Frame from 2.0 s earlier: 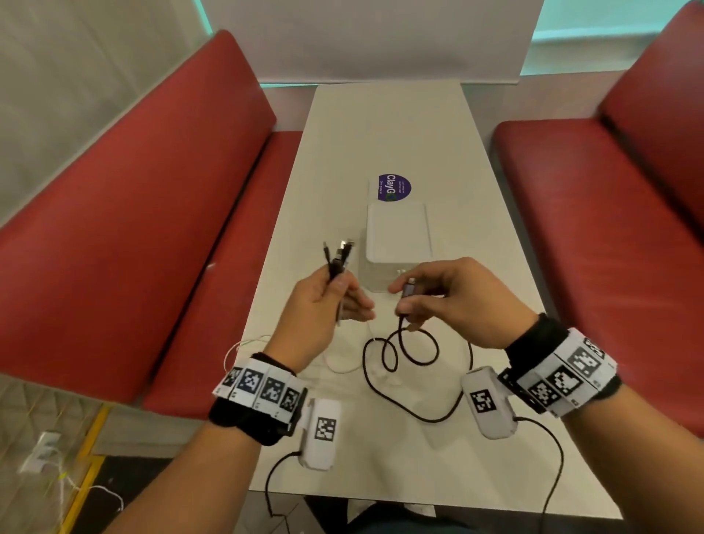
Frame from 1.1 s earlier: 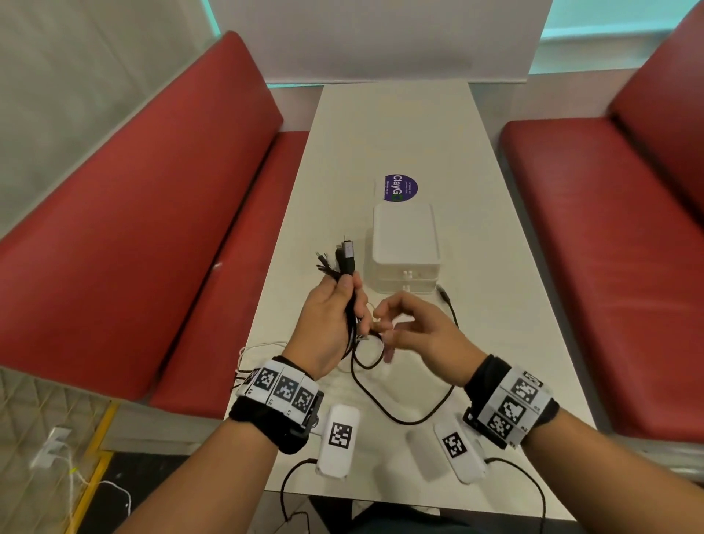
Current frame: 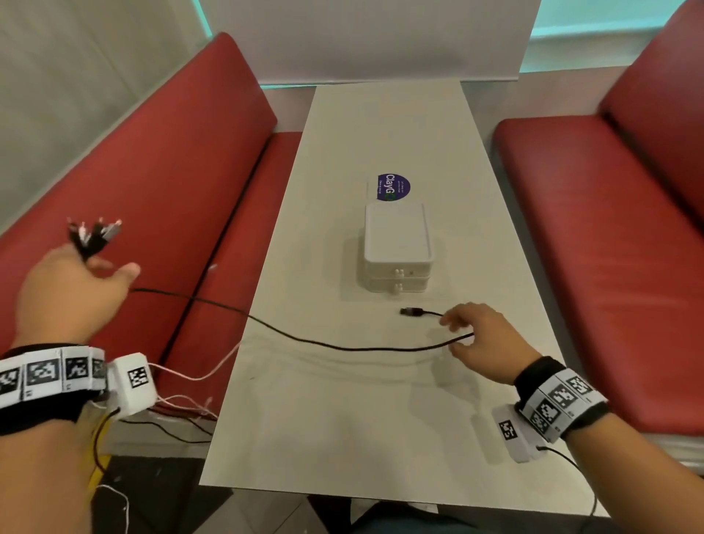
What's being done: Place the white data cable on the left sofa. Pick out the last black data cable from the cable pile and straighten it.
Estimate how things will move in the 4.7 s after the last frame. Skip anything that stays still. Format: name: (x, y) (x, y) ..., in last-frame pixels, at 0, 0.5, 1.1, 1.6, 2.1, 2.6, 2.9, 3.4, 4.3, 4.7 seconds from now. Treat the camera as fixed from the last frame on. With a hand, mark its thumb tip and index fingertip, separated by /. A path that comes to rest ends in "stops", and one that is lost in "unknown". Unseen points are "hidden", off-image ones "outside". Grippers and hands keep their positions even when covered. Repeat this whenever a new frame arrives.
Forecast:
bundle of black and white data cables: (90, 242) (380, 247) (346, 297) (340, 307) (354, 312) (357, 321) (351, 316) (372, 355) (374, 278) (423, 282)
black data cable: (303, 339) (389, 389) hidden hidden hidden hidden hidden hidden hidden hidden
left hand: (129, 266)/(102, 275) (384, 251)/(392, 267) (310, 202)/(311, 226) (236, 217)/(241, 240) (239, 245)/(244, 266) (238, 255)/(241, 260) (203, 248)/(204, 250) (388, 329)/(384, 290) (309, 269)/(312, 245) (352, 300)/(343, 284)
right hand: (451, 348)/(445, 332) (356, 330)/(351, 324) (364, 334)/(394, 357) (402, 336)/(425, 365) (443, 315)/(460, 326) (436, 336)/(481, 337) (439, 334)/(493, 332) (395, 323)/(398, 340) (453, 300)/(498, 308) (517, 269)/(531, 253)

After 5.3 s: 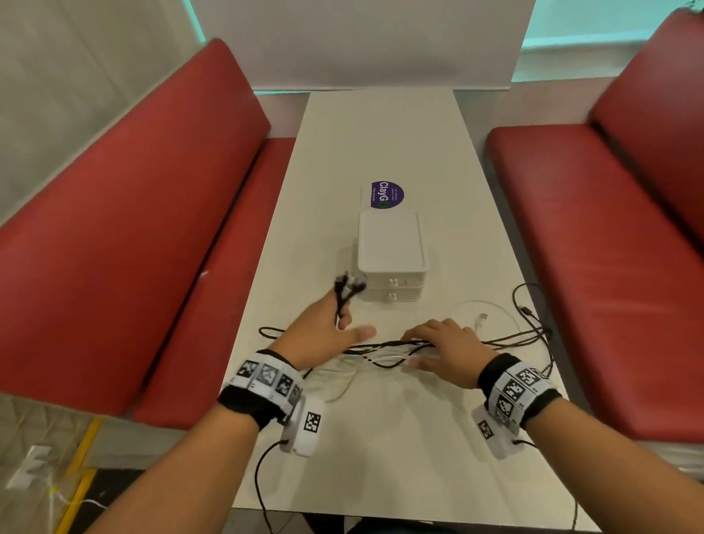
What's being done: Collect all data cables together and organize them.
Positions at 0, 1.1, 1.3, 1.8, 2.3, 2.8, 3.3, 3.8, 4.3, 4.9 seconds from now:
bundle of black and white data cables: (387, 349) (380, 368) (375, 365) (390, 386) (409, 372) (385, 342) (364, 327) (344, 324) (339, 307) (342, 310)
left hand: (375, 330)/(367, 300) (330, 285)/(332, 296) (313, 278)/(268, 262) (373, 347)/(368, 364) (370, 357)/(369, 365) (323, 266)/(342, 285) (312, 259)/(327, 294) (328, 275)/(339, 275) (330, 265)/(342, 261) (329, 264)/(334, 264)
right hand: (408, 362)/(404, 338) (360, 335)/(356, 356) (369, 329)/(370, 356) (367, 335)/(371, 361) (376, 320)/(380, 330) (383, 276)/(371, 282) (367, 283)/(372, 291) (351, 301)/(359, 317) (330, 323)/(348, 311) (342, 319)/(354, 311)

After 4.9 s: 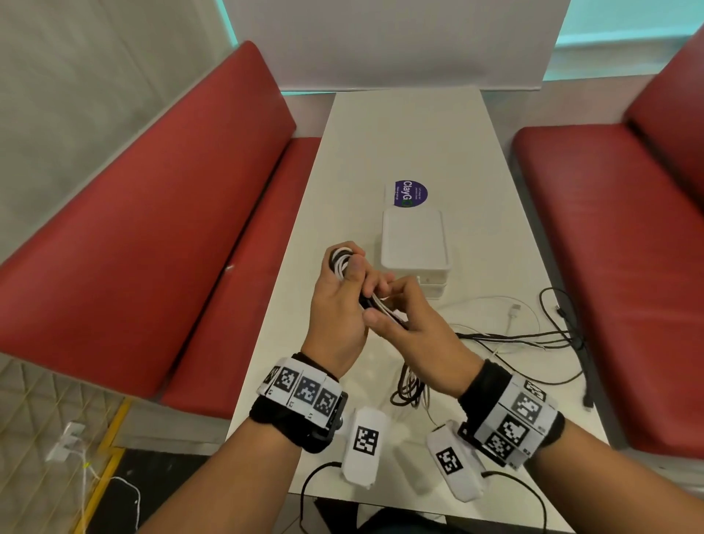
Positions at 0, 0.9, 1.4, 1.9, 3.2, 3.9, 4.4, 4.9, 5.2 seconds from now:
bundle of black and white data cables: (368, 301) (360, 338) (380, 331) (370, 318) (365, 307) (352, 312) (360, 305) (381, 348) (382, 348)
left hand: (357, 257)/(362, 256) (370, 254)/(362, 262) (400, 354)/(401, 344) (380, 299)/(406, 313) (378, 276)/(386, 284) (331, 256)/(352, 282) (382, 262)/(364, 270) (375, 291)/(405, 349) (406, 357)/(407, 356)
right hand: (369, 309)/(379, 303) (373, 375)/(377, 361) (387, 298)/(382, 295) (413, 275)/(398, 267) (368, 314)/(368, 318) (378, 338)/(372, 324) (389, 360)/(390, 353) (390, 311)/(382, 311) (385, 312)/(383, 308)

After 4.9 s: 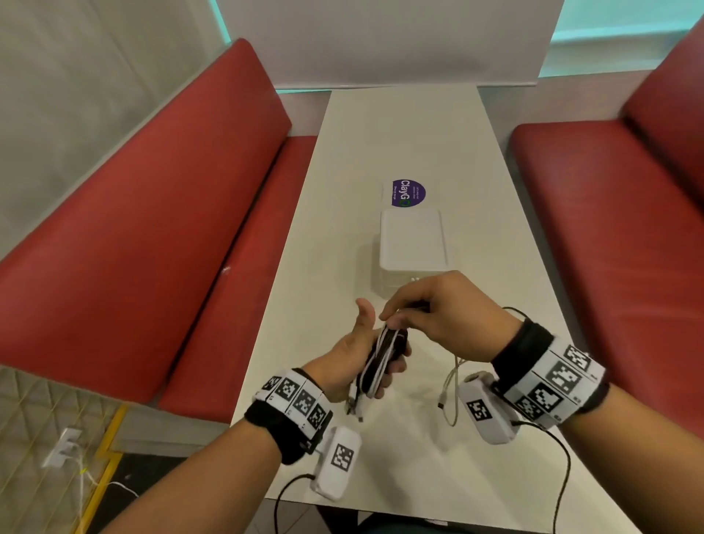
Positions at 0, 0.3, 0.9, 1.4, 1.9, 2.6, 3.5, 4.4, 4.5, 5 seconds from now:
bundle of black and white data cables: (382, 355) (382, 354) (358, 327) (376, 326) (356, 350) (355, 368) (367, 335) (360, 321) (357, 315) (351, 308)
left hand: (375, 297)/(406, 355) (407, 363)/(408, 362) (331, 343)/(324, 359) (286, 350)/(281, 360) (261, 349)/(255, 361) (371, 381)/(368, 397) (366, 299)/(393, 316) (354, 279)/(362, 285) (345, 273)/(357, 283) (343, 262)/(352, 281)
right hand: (391, 317)/(382, 317) (386, 317)/(383, 313) (424, 352)/(450, 360) (491, 329)/(518, 331) (524, 313)/(545, 278) (363, 338)/(366, 350) (394, 298)/(384, 309) (373, 327)/(371, 303) (386, 327)/(386, 304) (383, 329)/(397, 326)

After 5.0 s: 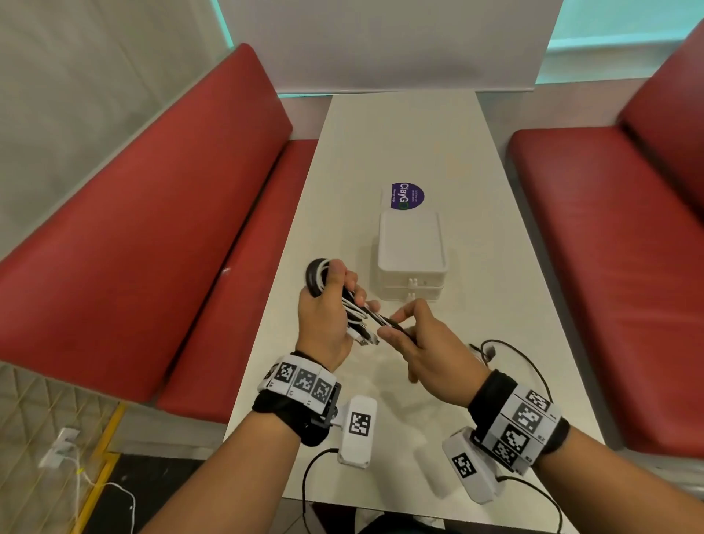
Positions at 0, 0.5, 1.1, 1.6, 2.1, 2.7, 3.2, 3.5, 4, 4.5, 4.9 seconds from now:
bundle of black and white data cables: (350, 306) (340, 286) (371, 320) (393, 371) (370, 336) (366, 325) (363, 300) (378, 335) (399, 373) (365, 337) (365, 329)
left hand: (342, 261)/(351, 279) (363, 291)/(348, 260) (399, 298)/(387, 296) (414, 400)/(420, 385) (376, 303)/(413, 326) (358, 292)/(388, 296) (388, 289)/(371, 280) (400, 320)/(393, 321) (410, 327)/(420, 371) (374, 299)/(388, 312) (363, 293)/(385, 311)
right hand: (381, 327)/(394, 324) (396, 337)/(388, 327) (385, 355)/(359, 344) (394, 355)/(387, 343) (422, 305)/(407, 297) (390, 328)/(382, 309) (375, 362)/(390, 376) (390, 361)/(388, 368) (397, 337)/(401, 329) (417, 311)/(427, 317) (394, 342)/(389, 338)

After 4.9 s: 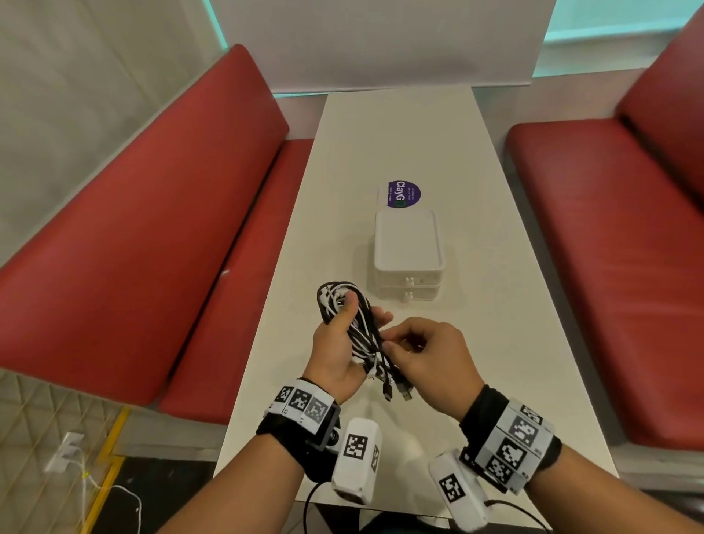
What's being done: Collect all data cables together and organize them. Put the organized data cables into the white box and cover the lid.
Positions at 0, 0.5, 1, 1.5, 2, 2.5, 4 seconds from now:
bundle of black and white data cables: (360, 330) (385, 341) (385, 346) (386, 258) (390, 263) (390, 265) (409, 302)
clear drawer of the white box: (408, 293) (408, 293) (408, 293) (405, 288) (405, 293) (399, 311) (423, 317)
left hand: (358, 294)/(380, 311) (381, 356)/(387, 326) (384, 351)/(394, 323) (372, 263)/(380, 245) (378, 265)/(384, 256) (378, 268)/(385, 253) (415, 314)/(387, 281)
right hand: (389, 342)/(384, 338) (388, 390)/(383, 288) (405, 358)/(407, 350) (405, 301)/(421, 310) (400, 315)/(418, 329) (418, 317)/(440, 340) (416, 335)/(427, 313)

